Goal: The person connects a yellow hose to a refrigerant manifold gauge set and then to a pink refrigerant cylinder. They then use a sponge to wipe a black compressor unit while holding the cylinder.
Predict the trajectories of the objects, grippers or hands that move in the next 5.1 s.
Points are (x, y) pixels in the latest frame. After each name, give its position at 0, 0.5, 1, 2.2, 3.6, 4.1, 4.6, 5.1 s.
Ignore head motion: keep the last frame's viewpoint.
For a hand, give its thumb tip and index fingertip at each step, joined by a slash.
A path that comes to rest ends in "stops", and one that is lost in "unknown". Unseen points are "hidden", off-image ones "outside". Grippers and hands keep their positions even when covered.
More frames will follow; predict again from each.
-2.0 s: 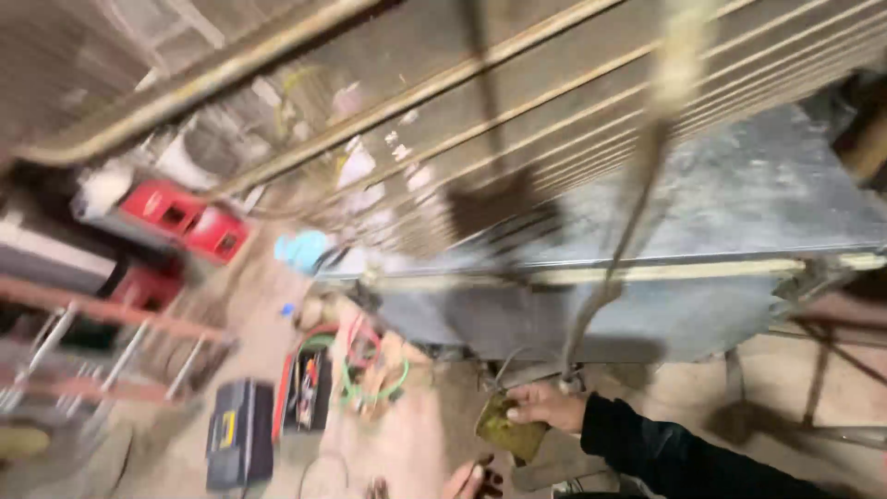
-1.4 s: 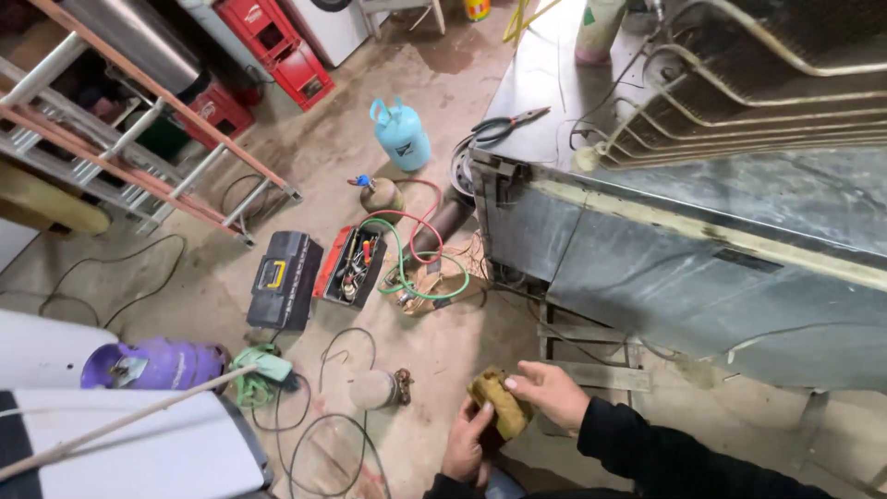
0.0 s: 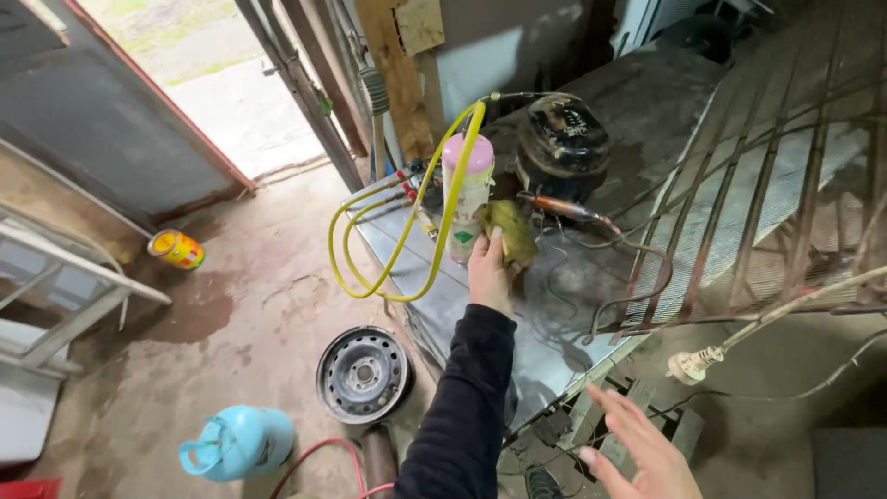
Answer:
yellow sponge: (510, 233) (468, 294) (322, 285) (561, 53) (583, 92) (579, 89) (577, 72) (562, 49)
left hand: (498, 236)/(507, 229) (445, 290)/(460, 265) (300, 288)/(317, 269) (551, 34)/(569, 45) (572, 87)/(580, 94) (567, 85)/(589, 91) (574, 71)/(582, 66) (564, 41)/(565, 53)
right hand: (587, 453)/(595, 400) (513, 344)/(508, 318) (448, 319)/(450, 300) (507, 284)/(515, 268) (629, 134)/(647, 122) (633, 145)/(643, 155) (626, 140)/(637, 149) (504, 94)/(532, 89)

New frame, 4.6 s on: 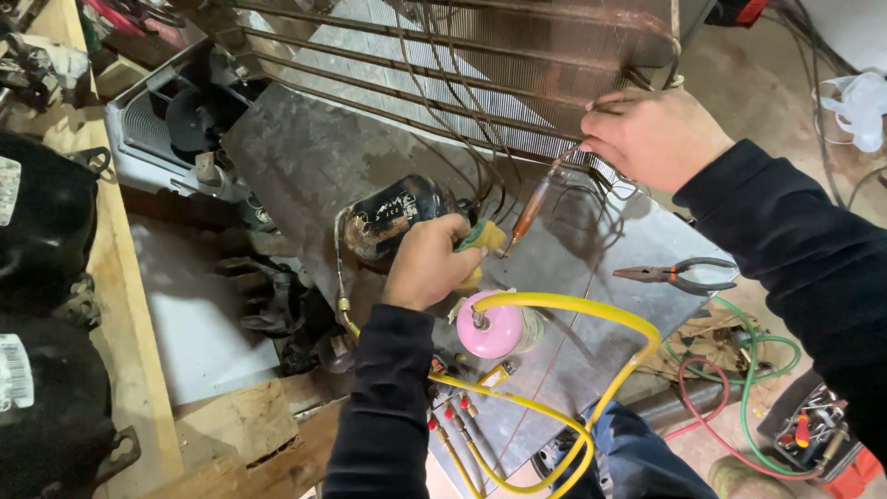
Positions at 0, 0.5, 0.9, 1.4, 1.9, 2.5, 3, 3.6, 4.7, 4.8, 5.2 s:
yellow sponge: (481, 245) (423, 280) (397, 293) (401, 304) (413, 290) (420, 295) (396, 291) (404, 297) (394, 327) (366, 351) (366, 351)
pink refrigerant cylinder: (498, 327) (498, 327) (457, 352) (550, 305) (516, 319) (509, 318) (492, 333) stops
yellow charging hose: (649, 344) (649, 344) (603, 393) (764, 393) (709, 388) (715, 381) (679, 397) stops
left hand: (483, 250)/(469, 241) (435, 276)/(441, 271) (417, 292)/(428, 283) (434, 301)/(451, 283) (449, 284)/(456, 271) (461, 289)/(465, 273) (450, 286)/(456, 274) (458, 290)/(464, 276) (490, 321)/(464, 302) (492, 358)/(472, 340) (453, 423)/(428, 407)
right hand: (588, 148)/(596, 130) (539, 345)/(516, 304) (487, 380)/(470, 318) (560, 349)/(568, 291) (548, 362)/(533, 321) (557, 358)/(545, 287) (575, 353)/(557, 254) (599, 329)/(574, 232) (633, 301)/(594, 211) (634, 294)/(591, 211) (643, 281)/(594, 213)

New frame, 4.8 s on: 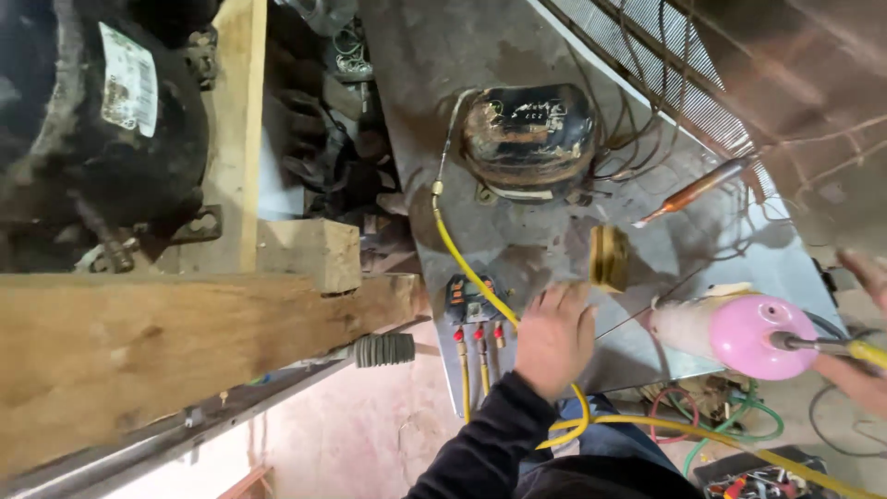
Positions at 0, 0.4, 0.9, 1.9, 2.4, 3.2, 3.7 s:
yellow sponge: (608, 258) (608, 258) (608, 258) (608, 258) (608, 258) (608, 258) (588, 255)
yellow charging hose: (790, 466) (790, 466) (790, 466) outside outside outside outside
left hand: (589, 312)/(582, 285) (484, 334)/(470, 306) (453, 307)/(432, 316) (752, 399)/(716, 292) (756, 390)/(712, 294) (455, 180)/(444, 181) (602, 288)/(566, 254)
right hand: (778, 350)/(818, 259) (797, 346)/(824, 264) (799, 357)/(836, 279) (759, 364)/(758, 324) (772, 351)/(777, 326) (774, 356)/(798, 327) (789, 371)/(808, 335)

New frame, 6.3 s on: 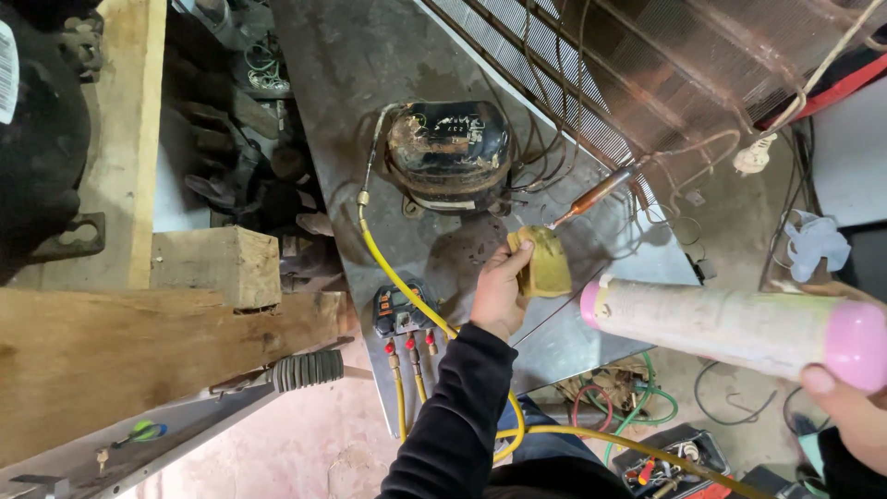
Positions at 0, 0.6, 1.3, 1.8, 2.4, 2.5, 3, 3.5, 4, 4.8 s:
yellow sponge: (543, 262) (539, 263) (545, 266) (523, 262) (529, 262) (519, 259) (529, 255) (534, 258) (498, 269) (527, 273)
pink refrigerant cylinder: (735, 330) (631, 353) (627, 344) (623, 346) (619, 347) (618, 347) (620, 345) (624, 345) (622, 348) (607, 356)
yellow charging hose: (693, 469) (828, 456) (828, 461) (817, 465) (807, 460) (808, 459) (808, 456) (812, 456) (807, 458) (775, 467)
left hand: (526, 244)/(534, 238) (525, 241)/(534, 233) (527, 246)/(530, 239) (505, 243)/(505, 235) (520, 252)/(518, 237) (510, 248)/(509, 236) (520, 241)/(515, 234) (524, 243)/(524, 234) (499, 255)/(499, 250) (514, 253)/(516, 246)
right hand: (803, 368)/(813, 298) (627, 394)/(648, 333) (621, 385)/(631, 320) (618, 387)/(629, 320) (613, 388)/(623, 317) (614, 386)/(625, 316) (615, 384)/(625, 316) (616, 383)/(630, 323) (619, 394)/(632, 325) (614, 415)/(616, 315)

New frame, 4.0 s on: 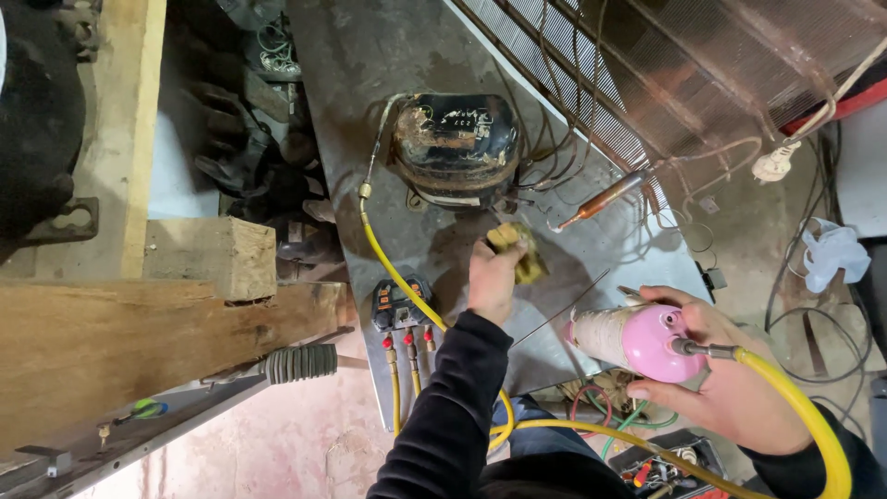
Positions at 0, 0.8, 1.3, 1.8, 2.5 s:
yellow sponge: (517, 252) (547, 258) (520, 274) (509, 249) (531, 190)
pink refrigerant cylinder: (642, 342) (625, 348) (634, 342) (640, 304) (640, 304)
yellow charging hose: (834, 471) (798, 477) (792, 491) (774, 431) (774, 431)
left hand: (519, 238)/(519, 233) (536, 237)/(538, 229) (526, 265)/(517, 250) (526, 271)/(511, 231) (524, 265)/(510, 259)
right hand: (635, 388)/(655, 319) (628, 409)/(639, 307) (647, 408)/(663, 302) (724, 373)/(759, 334) (566, 405)/(586, 378)

